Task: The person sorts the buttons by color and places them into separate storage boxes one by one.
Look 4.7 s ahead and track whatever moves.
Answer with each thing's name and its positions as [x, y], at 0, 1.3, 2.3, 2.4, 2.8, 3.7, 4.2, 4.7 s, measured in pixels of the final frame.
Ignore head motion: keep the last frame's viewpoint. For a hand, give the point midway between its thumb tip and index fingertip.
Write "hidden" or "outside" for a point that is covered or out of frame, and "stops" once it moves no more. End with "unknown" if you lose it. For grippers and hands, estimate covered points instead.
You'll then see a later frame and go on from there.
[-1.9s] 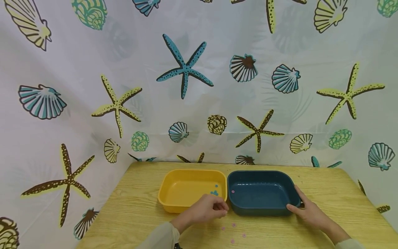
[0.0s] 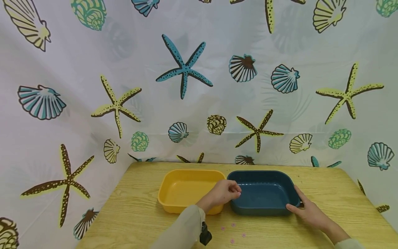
left hand: [226, 187] [227, 182] [227, 181] [228, 182] [229, 190] [221, 212] [213, 218] [210, 219]

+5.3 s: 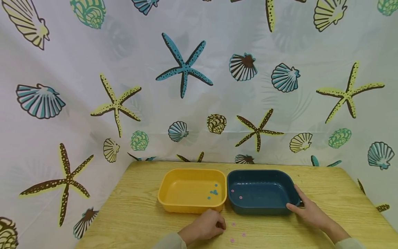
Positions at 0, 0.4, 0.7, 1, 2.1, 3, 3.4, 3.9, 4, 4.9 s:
small pink button: hidden hidden hidden hidden [226, 222] [232, 211] [235, 205] [239, 198] [240, 197] [241, 189]
left hand: [212, 221] [211, 221] [211, 220] [211, 219] [215, 212] [220, 203] [222, 198] [227, 192] [227, 191] [229, 183]

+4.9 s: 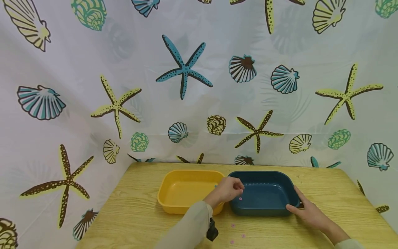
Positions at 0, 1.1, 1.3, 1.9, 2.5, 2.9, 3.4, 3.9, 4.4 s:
left hand: [229, 184] [227, 180] [227, 179] [227, 180] [228, 199] [222, 219] [220, 228] stops

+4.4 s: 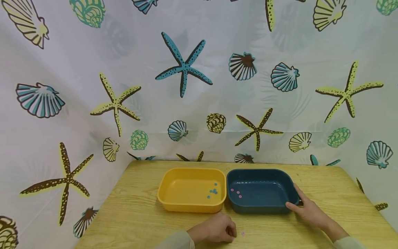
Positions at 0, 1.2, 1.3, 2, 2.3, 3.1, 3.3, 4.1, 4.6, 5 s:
small pink button: hidden [233, 229] [233, 227] [242, 213] [248, 205] [256, 202] [256, 200] [255, 195] [254, 193] [252, 202]
left hand: [220, 227] [219, 218] [220, 217] [228, 204] [234, 197] [241, 193] [240, 191] [239, 187] [238, 185] [237, 183]

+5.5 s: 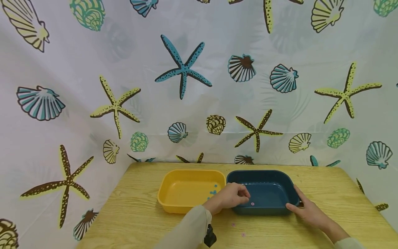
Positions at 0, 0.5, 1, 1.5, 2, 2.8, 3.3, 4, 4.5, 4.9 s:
small pink button: [233, 224] [233, 224] hidden hidden hidden hidden hidden [235, 226] [240, 221] [248, 215]
left hand: [234, 192] [227, 204] [222, 212] [220, 216] [219, 218] [220, 220] [220, 220] [221, 218] [226, 212] [234, 207]

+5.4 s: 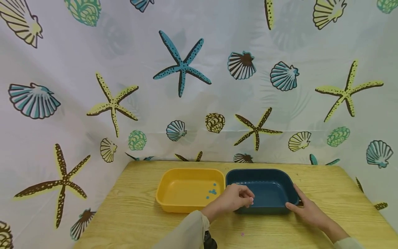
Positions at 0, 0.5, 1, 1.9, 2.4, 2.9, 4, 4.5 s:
small pink button: [252, 199] [250, 192] [251, 192] [252, 188] [251, 194] stops
left hand: [238, 192] [236, 185] [237, 185] [237, 181] [237, 178] [238, 189] [230, 220] [229, 223]

